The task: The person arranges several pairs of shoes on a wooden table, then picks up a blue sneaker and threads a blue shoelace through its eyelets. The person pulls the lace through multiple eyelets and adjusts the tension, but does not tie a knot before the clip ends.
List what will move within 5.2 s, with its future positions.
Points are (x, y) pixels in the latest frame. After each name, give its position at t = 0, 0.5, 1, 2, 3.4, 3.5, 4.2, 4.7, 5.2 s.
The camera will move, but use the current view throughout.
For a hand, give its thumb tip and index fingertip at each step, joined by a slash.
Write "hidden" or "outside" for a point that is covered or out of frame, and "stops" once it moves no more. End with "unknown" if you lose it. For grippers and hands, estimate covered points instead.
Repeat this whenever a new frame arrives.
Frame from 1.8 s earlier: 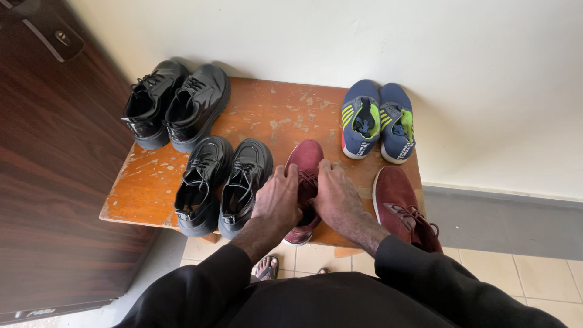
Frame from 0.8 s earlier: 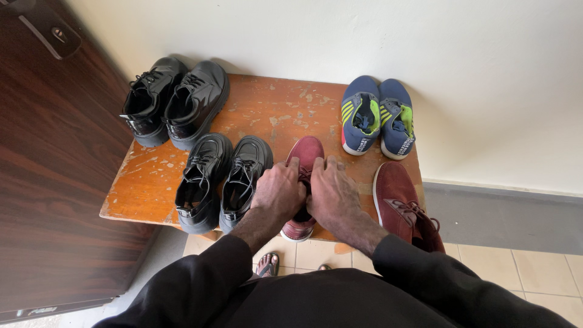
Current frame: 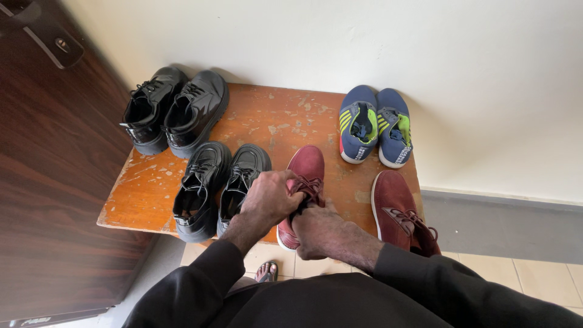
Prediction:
maroon suede shoe: (302, 193) (300, 194) (302, 193) (302, 193) (304, 202) (305, 202) (302, 202) (304, 206) (312, 217)
maroon suede shoe: (401, 216) (401, 216) (401, 216) (401, 216) (401, 216) (401, 216) (404, 229) (402, 229) (373, 226)
left hand: (301, 196)/(295, 180) (297, 192)/(280, 191) (266, 187)/(266, 191) (291, 196)/(284, 190) (297, 222)/(280, 206) (299, 221)/(283, 206) (299, 229)/(287, 194) (298, 235)/(291, 200) (305, 249)/(292, 209)
right hand: (308, 247)/(305, 232) (316, 226)/(306, 212) (357, 206)/(354, 203) (316, 203)/(323, 204) (318, 222)/(333, 199) (340, 209)/(347, 199) (412, 246)/(420, 236) (409, 244)/(412, 245) (377, 243)/(378, 242)

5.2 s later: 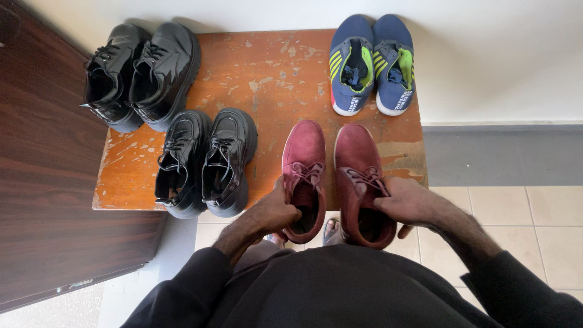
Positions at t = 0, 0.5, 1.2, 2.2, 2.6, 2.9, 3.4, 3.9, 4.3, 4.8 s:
maroon suede shoe: (303, 180) (306, 186) (304, 186) (286, 169) (275, 136) (252, 110) (227, 85) (232, 52) (248, 43) (258, 51)
maroon suede shoe: (363, 185) (350, 187) (350, 187) (350, 157) (340, 125) (310, 104) (286, 83) (286, 56) (291, 43) (292, 47)
left hand: (297, 214)/(282, 175) (298, 223)/(278, 179) (297, 225)/(282, 186) (287, 227)/(253, 164) (274, 195)/(237, 133) (240, 164)/(217, 110) (214, 125)/(206, 84) (225, 82)/(224, 59) (241, 66)/(247, 53) (252, 66)/(256, 56)
right hand: (371, 200)/(374, 198) (354, 210)/(360, 199) (354, 218)/(361, 183) (376, 209)/(365, 144) (362, 177)/(351, 106) (322, 151)/(324, 83) (293, 119)/(293, 76) (295, 84)/(296, 53) (295, 64)/(295, 51) (294, 63)/(293, 52)

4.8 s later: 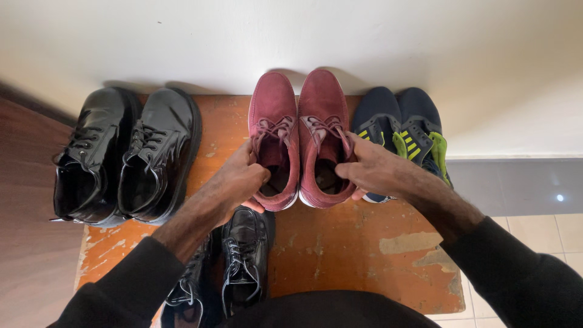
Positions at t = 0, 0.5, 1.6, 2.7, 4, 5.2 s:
maroon suede shoe: (274, 141) (275, 147) (284, 148) (284, 151) (271, 156) (271, 156)
maroon suede shoe: (324, 138) (320, 144) (329, 151) (327, 151) (318, 153) (318, 153)
left hand: (270, 171)/(270, 143) (270, 174)/(271, 144) (275, 180)/(264, 146) (283, 170)/(274, 147) (353, 281)/(345, 267) (373, 173)/(351, 170)
right hand: (333, 169)/(324, 139) (330, 174)/(321, 147) (338, 179)/(337, 153) (337, 169)/(336, 148) (382, 295)/(384, 269) (432, 174)/(432, 165)

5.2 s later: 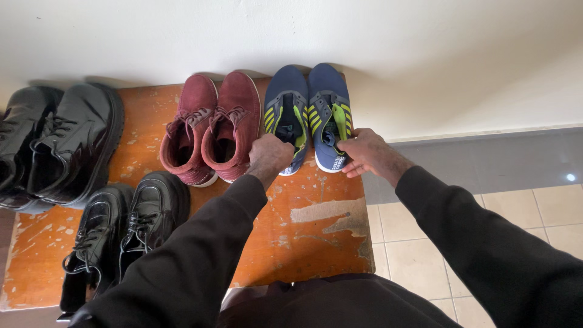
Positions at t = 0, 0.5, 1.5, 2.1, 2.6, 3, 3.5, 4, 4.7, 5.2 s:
blue sneaker with green stripes: (286, 117) (287, 129) (287, 202) (286, 212) (285, 215) (285, 215) (289, 215) (289, 216) (287, 244) (281, 253)
blue sneaker with green stripes: (330, 117) (328, 129) (334, 197) (331, 210) (331, 208) (330, 176) (326, 123) (331, 129) stops
left hand: (288, 147)/(274, 147) (292, 168)/(279, 165) (291, 258)/(275, 245) (293, 249)/(267, 244) (293, 260)/(268, 253) (286, 257)/(259, 249) (283, 248)/(259, 246) (283, 240)/(262, 234) (275, 277)/(255, 254) (269, 277)/(257, 260)
right hand: (338, 144)/(348, 139) (337, 159)/(344, 151) (346, 237)/(353, 221) (345, 241)/(356, 231) (344, 241)/(348, 248) (345, 207)/(347, 210) (341, 150)/(350, 152) (333, 191)/(341, 196) (305, 283)/(313, 260) (296, 285)/(302, 268)

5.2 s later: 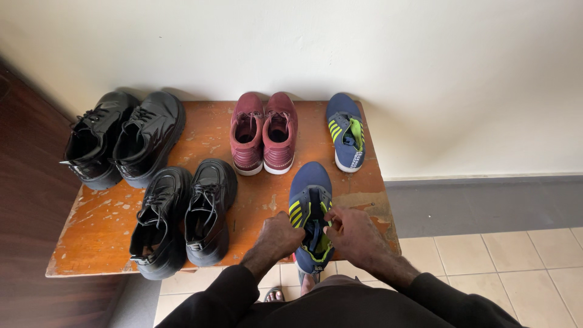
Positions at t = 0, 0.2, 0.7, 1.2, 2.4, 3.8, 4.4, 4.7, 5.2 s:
blue shoelace: hidden hidden (315, 229) (315, 229) (315, 229) (323, 212) (364, 151) (341, 185) (342, 181)
left hand: (302, 233)/(289, 227) (302, 231)/(287, 229) (300, 224)/(287, 217) (289, 229)/(289, 212) (304, 217)/(300, 216) (316, 207)/(313, 197) (261, 173)/(280, 181) (271, 184)/(282, 178) (278, 180)/(283, 191)
right hand: (327, 229)/(330, 220) (324, 233)/(326, 226) (336, 227)/(341, 221) (342, 230)/(333, 219) (326, 213)/(322, 206) (328, 191)/(325, 202) (391, 136)/(386, 155) (350, 178)/(353, 194) (356, 177)/(366, 195)

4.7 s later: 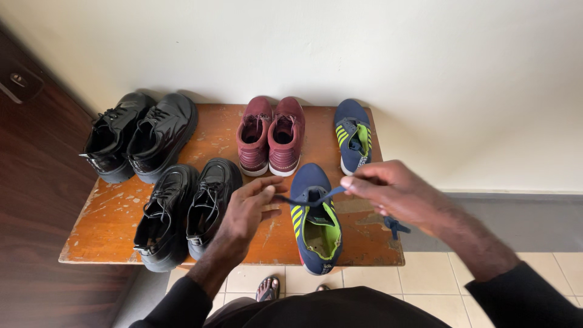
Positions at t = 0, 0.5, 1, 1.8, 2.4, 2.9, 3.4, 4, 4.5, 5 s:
blue sneaker with green stripes: (315, 219) (315, 219) (315, 219) (315, 219) (315, 219) (316, 216) (311, 222) (311, 217) (318, 189) (320, 181)
blue shoelace: (339, 190) (342, 187) (353, 189) (357, 191) (366, 219) (372, 240) (370, 244) (369, 239) (372, 232) (371, 229)
left hand: (270, 185)/(282, 180) (277, 181)/(283, 193) (225, 173)/(235, 187) (304, 190)/(302, 199) (319, 196)/(323, 194) (313, 182)/(307, 193) (319, 198)/(315, 200) (319, 203)/(317, 197) (318, 195)/(326, 185) (317, 180)/(328, 175)
right hand: (347, 183)/(350, 200) (355, 183)/(366, 203) (406, 190)/(416, 209) (378, 192)/(371, 204) (380, 215)/(377, 205) (366, 188)/(356, 201) (370, 198)/(359, 213) (365, 200)/(355, 201) (350, 183)/(345, 186) (356, 176)/(352, 177)

